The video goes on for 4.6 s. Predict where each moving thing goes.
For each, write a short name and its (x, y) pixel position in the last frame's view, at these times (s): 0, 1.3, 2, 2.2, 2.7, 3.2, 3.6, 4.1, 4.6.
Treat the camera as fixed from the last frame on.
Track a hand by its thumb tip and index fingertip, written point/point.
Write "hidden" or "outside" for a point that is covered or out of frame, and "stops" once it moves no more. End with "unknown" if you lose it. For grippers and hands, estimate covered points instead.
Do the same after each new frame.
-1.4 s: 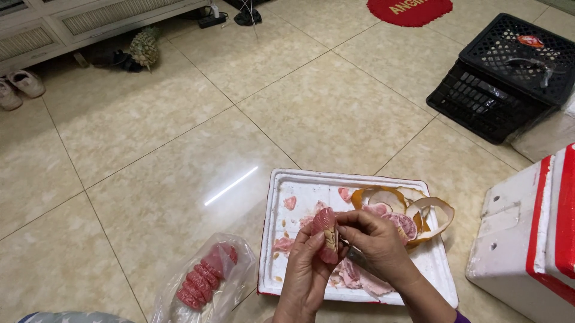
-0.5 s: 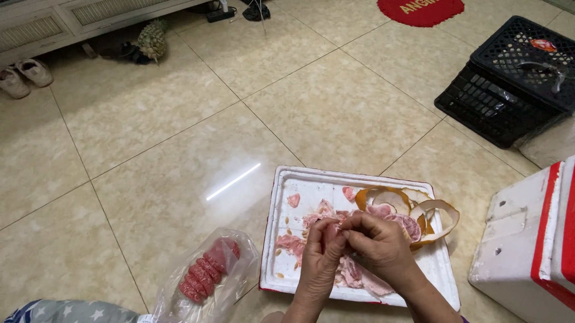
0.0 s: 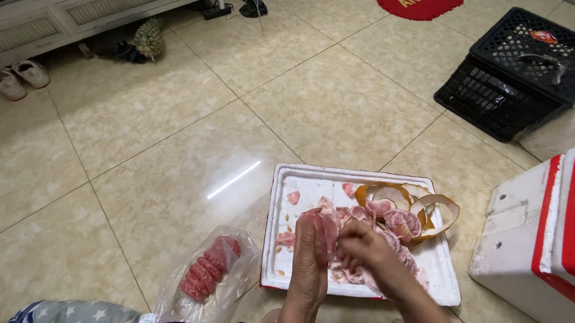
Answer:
peeled pink pomelo segment: (327, 237) (317, 239) (317, 227) (324, 227) (325, 228) (325, 227) stops
left hand: (306, 217)/(323, 239) (314, 222)/(334, 215) (295, 217)/(306, 204) (309, 214)/(318, 201) (320, 216)/(320, 209) (324, 223)/(318, 204) (328, 225)/(319, 211) (325, 222)/(316, 208) (324, 220)/(315, 206)
right hand: (339, 246)/(337, 243) (355, 191)/(355, 195) (315, 228)/(323, 222) (332, 222)/(334, 218) (331, 223)/(334, 221) (335, 224)/(338, 221) (341, 225)/(345, 217) stops

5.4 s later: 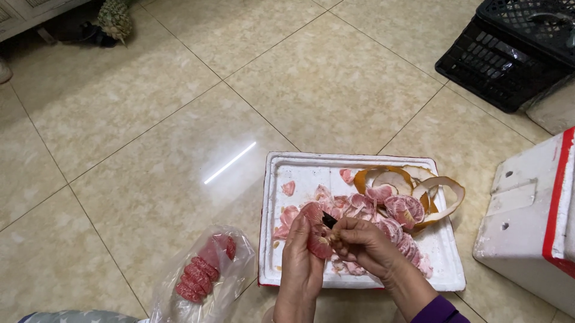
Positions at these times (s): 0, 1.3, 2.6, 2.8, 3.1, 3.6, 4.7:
peeled pink pomelo segment: (316, 231) (306, 224) (306, 228) (308, 228) (311, 229) (305, 236) (299, 239)
dark-bladed knife with wooden handle: (331, 222) (331, 222) (331, 222) (331, 222) (331, 222) (342, 236) (351, 271)
left hand: (306, 218)/(310, 206) (292, 220)/(290, 202) (292, 219)/(296, 207) (294, 219)/(299, 205) (298, 219)/(300, 206) (287, 218)/(306, 217) (276, 215)/(299, 222)
right hand: (338, 237)/(337, 235) (332, 226)/(331, 228) (341, 234)/(341, 228) (336, 246)/(334, 242) (336, 244)/(339, 244) (341, 243)/(346, 221) (355, 292)/(351, 239)

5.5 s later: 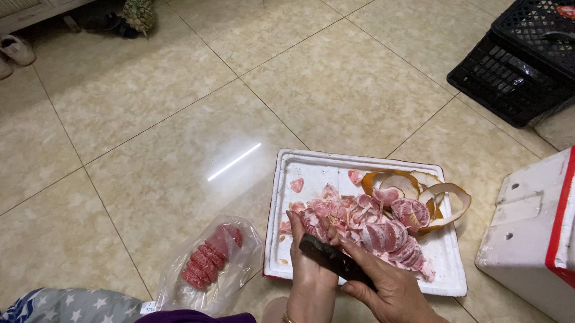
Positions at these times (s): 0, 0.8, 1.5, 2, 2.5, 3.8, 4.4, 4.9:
peeled pink pomelo segment: (314, 228) (316, 224) (318, 221) (323, 222) (340, 233) (323, 220) (325, 224) (333, 228)
dark-bladed knife with wooden handle: (358, 274) (349, 266) (359, 269) (357, 267) (370, 238) (358, 269) (365, 270) (366, 263)
left hand: (290, 210)/(315, 218) (301, 212)/(315, 209) (290, 205)/(312, 197) (296, 212)/(313, 203) (320, 206)/(330, 201) (305, 214)/(310, 196) (304, 224)/(304, 202) (321, 237)/(318, 210)
right hand: (345, 288)/(342, 240) (342, 278)/(334, 241) (354, 287)/(354, 227) (346, 280)/(345, 229) (376, 250)/(359, 216) (356, 285)/(348, 229) (355, 286)/(349, 224) (353, 279)/(350, 234)

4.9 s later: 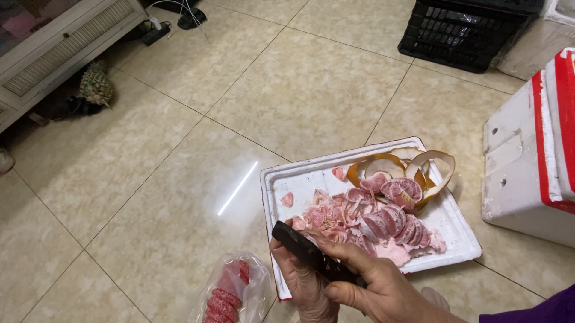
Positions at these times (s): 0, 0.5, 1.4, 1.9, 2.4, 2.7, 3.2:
peeled pink pomelo segment: (306, 242) (325, 261) (318, 272) (324, 282) (322, 284) (324, 274) (310, 242)
dark-bladed knife with wooden handle: (334, 271) (381, 267) (367, 271) (366, 281) (363, 266) (398, 213) (388, 229)
left hand: (294, 256)/(290, 228) (310, 249)/(307, 221) (322, 244)/(331, 222) (315, 243)/(346, 234) (313, 250)/(332, 248) (318, 247)/(334, 236) (290, 220)/(304, 214)
right hand: (331, 289)/(318, 245) (364, 267)/(336, 245) (361, 301)/(327, 239) (372, 306)/(338, 261) (374, 289)/(348, 254) (401, 210)/(407, 198) (367, 209)/(356, 190)

